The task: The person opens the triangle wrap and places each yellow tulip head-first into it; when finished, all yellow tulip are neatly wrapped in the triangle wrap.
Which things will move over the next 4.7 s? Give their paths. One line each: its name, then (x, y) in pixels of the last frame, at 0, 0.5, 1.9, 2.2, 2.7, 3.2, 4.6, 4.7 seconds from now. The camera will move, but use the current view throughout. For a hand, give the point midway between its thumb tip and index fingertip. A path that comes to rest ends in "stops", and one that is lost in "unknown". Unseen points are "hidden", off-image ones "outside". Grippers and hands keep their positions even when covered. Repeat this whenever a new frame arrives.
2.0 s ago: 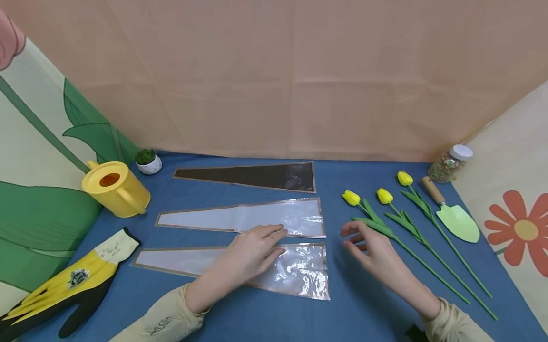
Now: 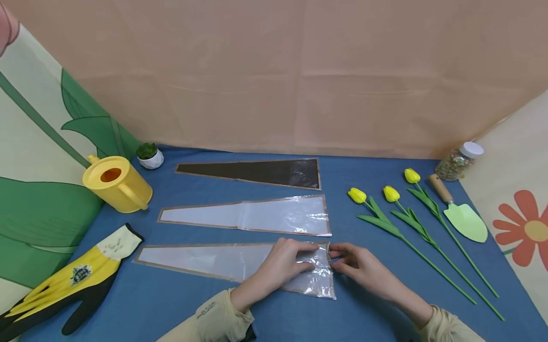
right hand: (326, 257) (327, 247) (322, 258) (324, 258) (321, 254) (322, 254) (325, 247) (324, 245)

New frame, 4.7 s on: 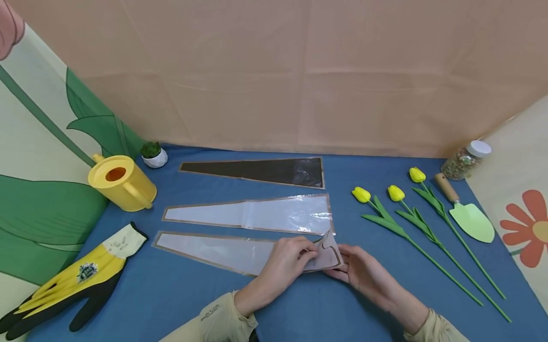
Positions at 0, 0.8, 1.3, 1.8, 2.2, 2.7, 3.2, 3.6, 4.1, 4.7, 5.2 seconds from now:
yellow tulip with green stem: (408, 238) (408, 238) (408, 238) (408, 238) (408, 238) (408, 238) (410, 240) (409, 240) (410, 239) (416, 228) (417, 228)
right hand: (328, 245) (324, 249) (336, 242) (372, 237) (395, 233) (404, 236) (406, 242) (404, 242) (406, 242) (410, 233) (411, 228)

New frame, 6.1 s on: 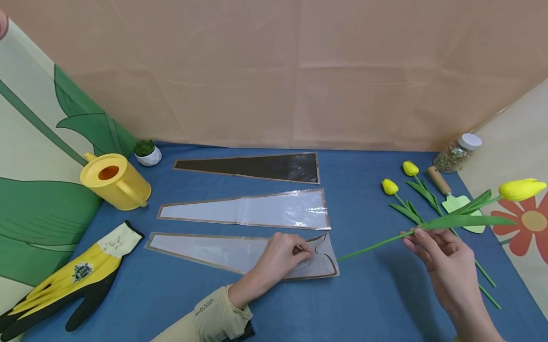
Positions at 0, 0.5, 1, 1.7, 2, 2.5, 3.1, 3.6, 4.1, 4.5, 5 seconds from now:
yellow tulip with green stem: (421, 228) (404, 238) (385, 247) (380, 249) (371, 250) (357, 251) (336, 249) (325, 249) (320, 249) stops
right hand: (410, 229) (393, 237) (376, 244) (367, 246) (360, 248) (346, 249) (327, 249) (319, 252) (315, 250) (313, 251) (317, 250)

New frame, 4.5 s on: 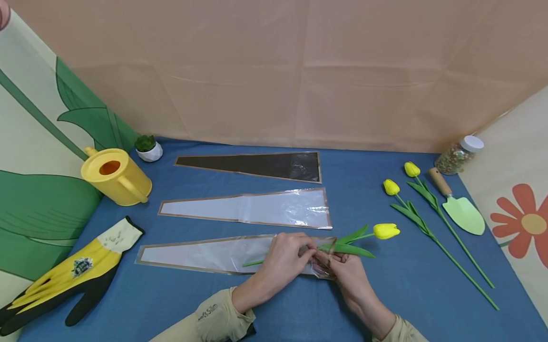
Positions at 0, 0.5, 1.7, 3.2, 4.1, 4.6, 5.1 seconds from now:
right hand: (314, 250) (318, 249) (331, 250) (363, 255) (369, 248) (364, 243) (362, 243)

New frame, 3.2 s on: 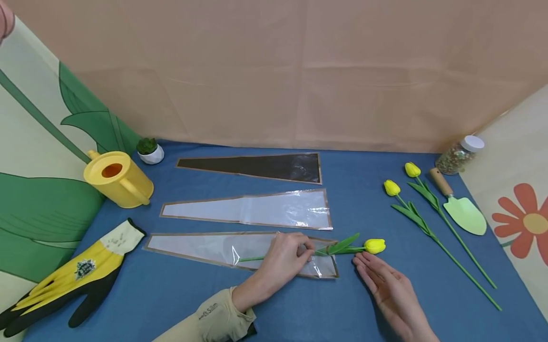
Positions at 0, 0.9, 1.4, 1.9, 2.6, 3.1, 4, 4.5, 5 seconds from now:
yellow tulip with green stem: (313, 253) (313, 252) (317, 251) (319, 252) (312, 253) (305, 253) (289, 252) (284, 252) (284, 252)
right hand: (364, 255) (369, 249) (365, 244) (363, 244) (356, 246) (348, 247) (331, 252) (326, 253) (330, 254)

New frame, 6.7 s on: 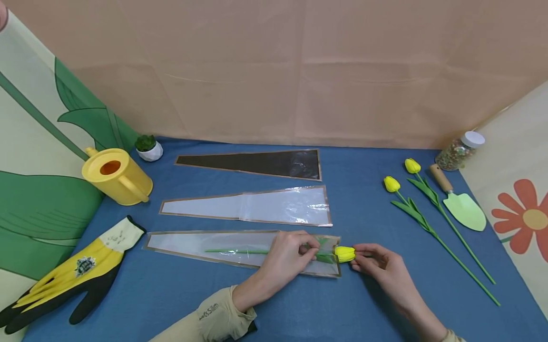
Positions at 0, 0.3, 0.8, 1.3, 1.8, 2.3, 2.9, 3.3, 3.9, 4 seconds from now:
yellow tulip with green stem: (282, 253) (272, 253) (254, 253) (260, 252) stops
left hand: (316, 251) (317, 250) (315, 251) (318, 254) (309, 233) (309, 199) (314, 197) stops
right hand: (350, 252) (341, 252) (329, 255) (343, 241) (345, 215) (333, 201) (326, 196) (326, 193) (322, 193) (321, 191)

